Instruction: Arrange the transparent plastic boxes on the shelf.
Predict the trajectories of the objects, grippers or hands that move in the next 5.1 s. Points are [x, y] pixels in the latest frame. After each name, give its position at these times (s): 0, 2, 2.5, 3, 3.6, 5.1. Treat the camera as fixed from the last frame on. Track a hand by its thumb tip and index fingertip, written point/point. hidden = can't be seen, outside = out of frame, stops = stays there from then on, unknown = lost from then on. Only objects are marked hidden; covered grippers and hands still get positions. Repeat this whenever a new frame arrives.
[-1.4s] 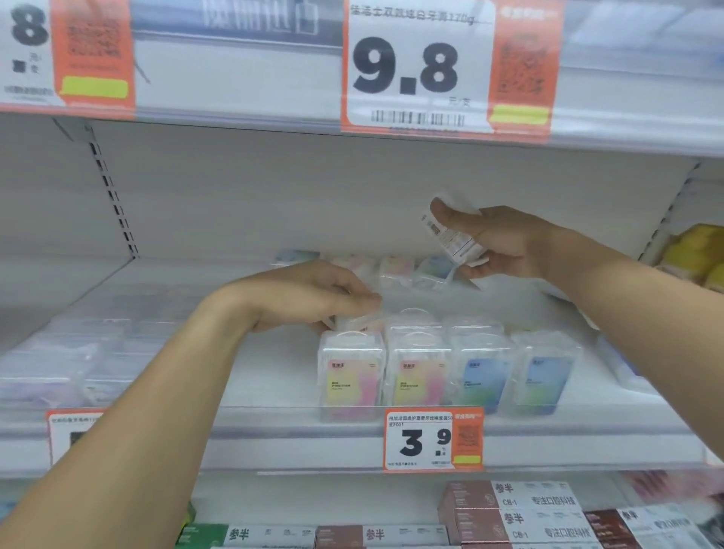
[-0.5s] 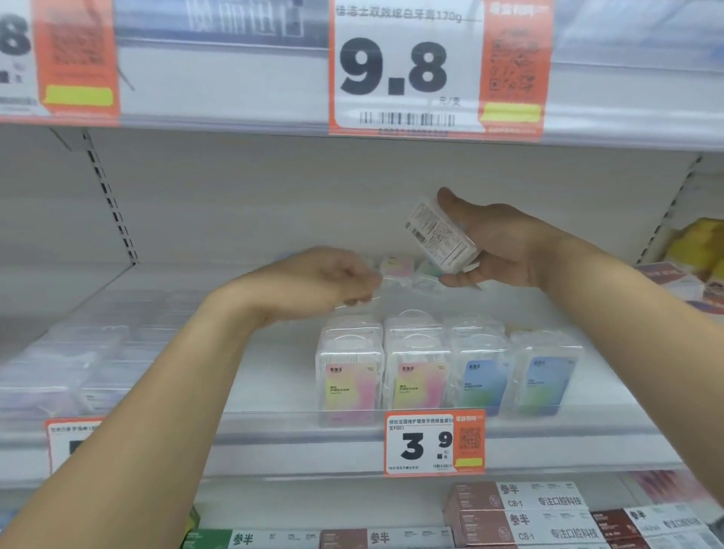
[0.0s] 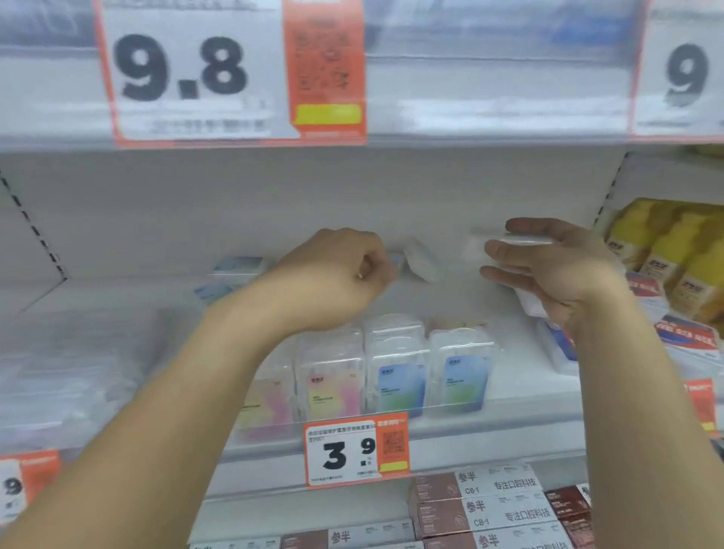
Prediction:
clear box with blue-green label: [507, 248] [448, 324] stops
clear box with blue-green label: [422, 260] [422, 260] [422, 260] [422, 260] [422, 260] [471, 253]
right hand: [487, 248]/[503, 230] [446, 300]/[438, 304] [455, 314]/[445, 329] [452, 329]/[439, 326] [464, 329]/[445, 338] [457, 243]/[450, 249]

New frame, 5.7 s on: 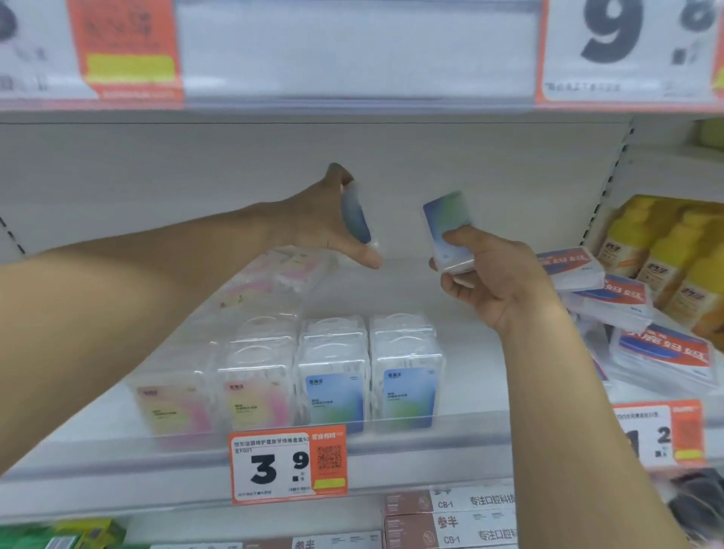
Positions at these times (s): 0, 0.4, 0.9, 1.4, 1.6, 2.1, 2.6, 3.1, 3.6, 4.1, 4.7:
clear box with blue-green label: [450, 231] [430, 223] [418, 281] [398, 306] stops
clear box with blue-green label: [358, 215] [343, 242] [343, 299] [339, 310] [337, 315] [335, 316] [334, 309] stops
clear box with blue-green label: hidden [171, 302] [171, 302] [171, 302] [171, 302] [171, 302] [171, 302] [171, 306] [164, 311] [114, 266] [59, 241]
clear box with pink-yellow label: [247, 295] [247, 295] [247, 295] [247, 295] [247, 295] [247, 295] [247, 295] [247, 295] [252, 295] [245, 286] [228, 285]
left hand: [381, 262]/[358, 194] [345, 229]/[345, 216] [351, 302]/[353, 295] [353, 287]/[347, 305] [345, 295]/[342, 309] [349, 308]/[344, 321] [291, 248]/[289, 262] [188, 323]/[199, 290] [202, 307]/[179, 282] [158, 249]/[112, 229] [137, 226]/[115, 179]
right hand: [440, 230]/[448, 234] [460, 189]/[445, 223] [416, 257]/[430, 254] [401, 286]/[396, 294] [407, 292]/[394, 304] [403, 309]/[393, 321] [417, 234]/[420, 240] [224, 258]/[235, 261] [219, 318]/[263, 293] [229, 287]/[255, 284] [230, 281]/[233, 269]

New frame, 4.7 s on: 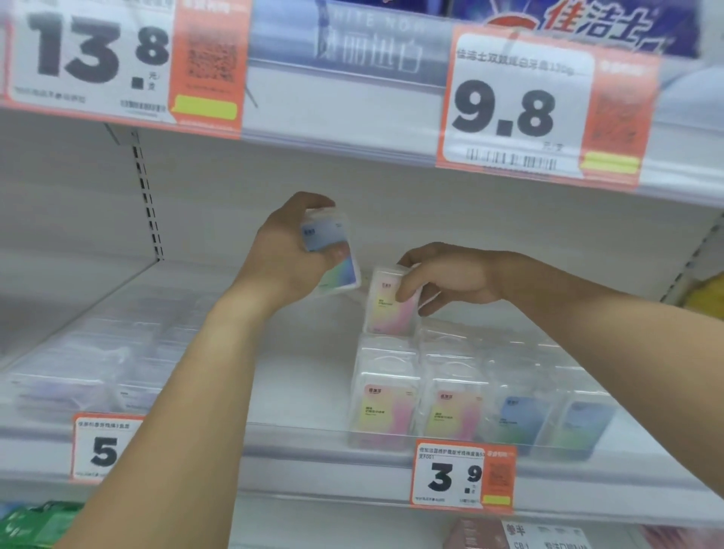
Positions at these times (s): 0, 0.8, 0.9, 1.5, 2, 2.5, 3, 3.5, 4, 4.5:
clear box with blue-green label: [330, 251] [323, 268] [326, 268] [393, 253] [520, 305] [542, 330] stops
clear box with pink-yellow label: [391, 302] [387, 334] stops
clear box with pink-yellow label: [367, 287] [367, 287] [367, 287] [367, 287] [367, 287] [367, 287] [367, 287] [367, 287] [378, 280] [358, 250]
clear box with pink-yellow label: [409, 295] [409, 295] [409, 295] [409, 295] [409, 295] [409, 295] [409, 295] [409, 295] [417, 275] [431, 263]
left hand: [345, 242]/[332, 200] [341, 253]/[328, 221] [344, 254]/[331, 221] [394, 234]/[388, 199] [468, 328]/[449, 322] [469, 329]/[448, 327] [470, 331]/[452, 327] [354, 251]/[343, 270] [382, 296]/[365, 265] [378, 270]/[356, 252]
right hand: [395, 299]/[391, 288] [374, 324]/[373, 332] [375, 325]/[372, 334] [410, 256]/[392, 245] [511, 303]/[496, 285] [527, 321]/[501, 327] [514, 321]/[503, 328] [397, 284]/[402, 260] [413, 298]/[414, 256] [432, 265]/[426, 250]

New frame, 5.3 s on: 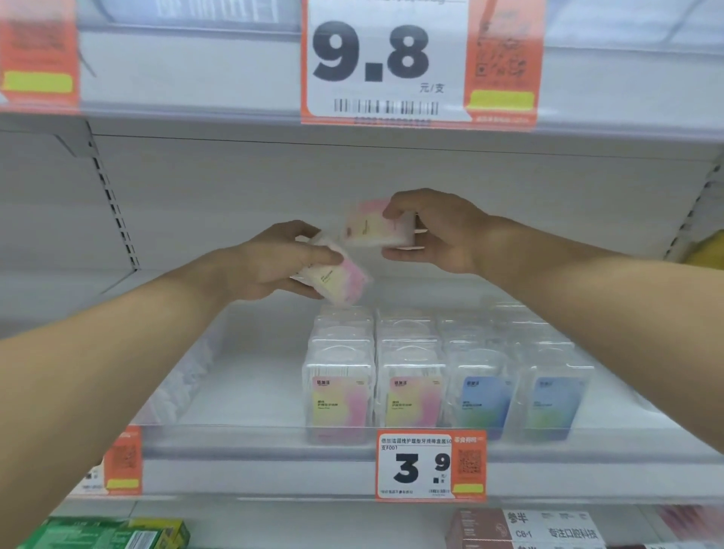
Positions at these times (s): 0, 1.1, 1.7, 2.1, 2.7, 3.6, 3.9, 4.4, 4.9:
clear box with pink-yellow label: [334, 273] [341, 297] [345, 306] [347, 304] [347, 304] hidden hidden hidden hidden
clear box with pink-yellow label: [379, 224] [398, 298] [403, 305] [402, 305] hidden hidden hidden hidden hidden
clear box with blue-green label: hidden hidden hidden hidden [289, 279] [440, 241] [450, 279] [464, 301] hidden
left hand: [342, 259]/[335, 245] [353, 271]/[352, 296] [363, 283]/[354, 312] [345, 260]/[339, 294] [278, 271]/[265, 270] [460, 326]/[427, 289] [450, 326]/[427, 289] [450, 327]/[425, 292] [479, 296]/[457, 260]
right hand: [383, 220]/[382, 213] [366, 278]/[379, 304] [380, 297]/[392, 313] [369, 264]/[382, 284] [299, 281]/[318, 278] [453, 265]/[447, 233] [460, 282]/[455, 274] [435, 277]/[449, 317] [522, 286]/[503, 274]

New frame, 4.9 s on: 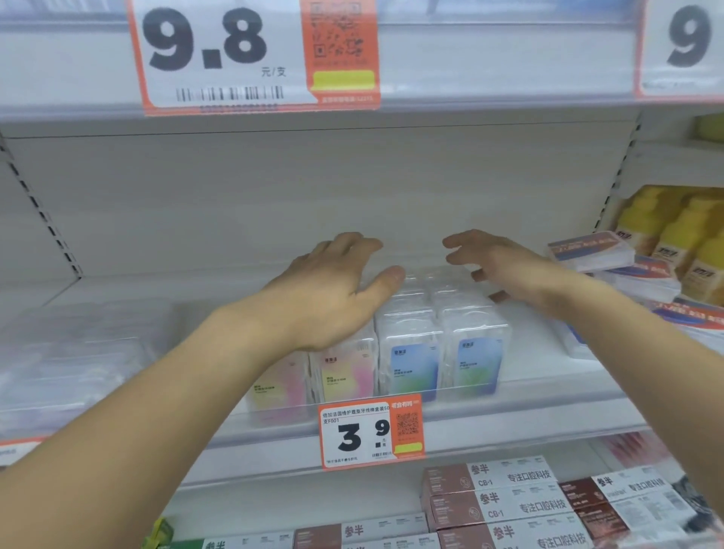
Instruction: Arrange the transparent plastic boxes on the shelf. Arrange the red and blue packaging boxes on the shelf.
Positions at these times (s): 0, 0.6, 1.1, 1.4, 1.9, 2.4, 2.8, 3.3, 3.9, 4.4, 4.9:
red and blue floss box: hidden hidden hidden hidden [612, 330] [564, 313] [586, 339] [600, 339] [618, 344] [608, 346] [608, 346]
red and blue floss box: hidden hidden hidden hidden hidden [642, 314] [635, 311] [656, 316] [676, 336] stops
red and blue floss box: hidden [693, 325] [693, 325] [693, 325] [686, 318] [684, 281] [640, 279] [660, 288] [660, 288] [653, 291] [635, 282]
red and blue floss box: hidden hidden hidden hidden hidden [650, 272] [650, 272] [650, 272] [650, 272] [666, 267] [592, 269]
red and blue floss box: hidden hidden hidden hidden [669, 274] [649, 266] [693, 269] stops
left hand: [400, 270]/[385, 237] [422, 305]/[407, 269] [493, 313]/[464, 262] [528, 300]/[489, 257] [639, 341]/[627, 282] [565, 329]/[585, 310] [603, 351]/[610, 342] [612, 355]/[602, 315] [636, 350]/[608, 312] [617, 268]/[602, 261] [552, 300]/[538, 266]
right hand: [454, 256]/[438, 246] [439, 277]/[426, 268] [471, 275]/[458, 269] [522, 260]/[511, 253] [653, 339]/[669, 283] [688, 283]/[716, 272] [641, 291]/[632, 278] [635, 314]/[655, 268] [672, 335]/[686, 304] [673, 279]/[676, 268] [624, 292]/[634, 252]

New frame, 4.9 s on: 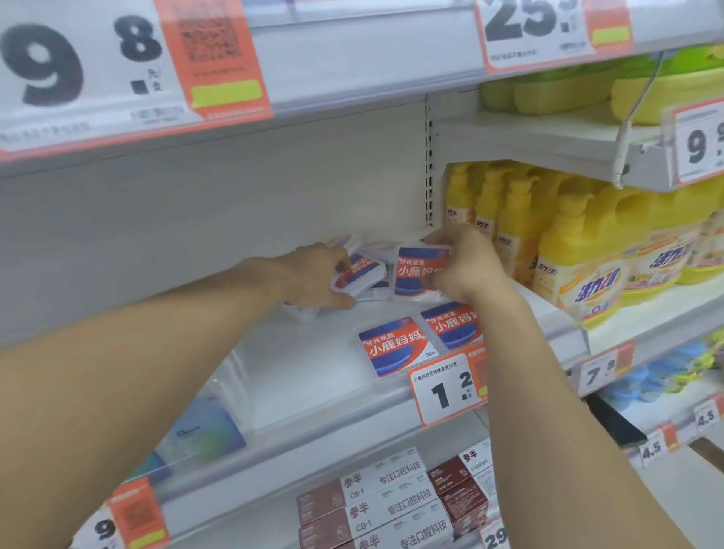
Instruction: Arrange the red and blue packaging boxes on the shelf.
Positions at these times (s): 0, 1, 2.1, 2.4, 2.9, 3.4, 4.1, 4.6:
red and blue floss box: [422, 272] [428, 259] [459, 250] [435, 273] [426, 285] stops
red and blue floss box: [359, 274] [355, 274] [414, 285] [361, 299] [369, 305] stops
left hand: [351, 306]/[346, 270] [340, 236]/[336, 250] [411, 274]/[409, 263] [354, 284]/[359, 278] [378, 294]/[361, 290] [384, 297]/[368, 293] [355, 252]/[342, 248] [365, 235]/[360, 220]
right hand: [418, 282]/[427, 238] [416, 290]/[435, 220] [456, 265]/[479, 228] [443, 274]/[452, 260] [440, 289]/[441, 263] [437, 288]/[448, 274] [423, 235]/[434, 221] [438, 233]/[441, 220]

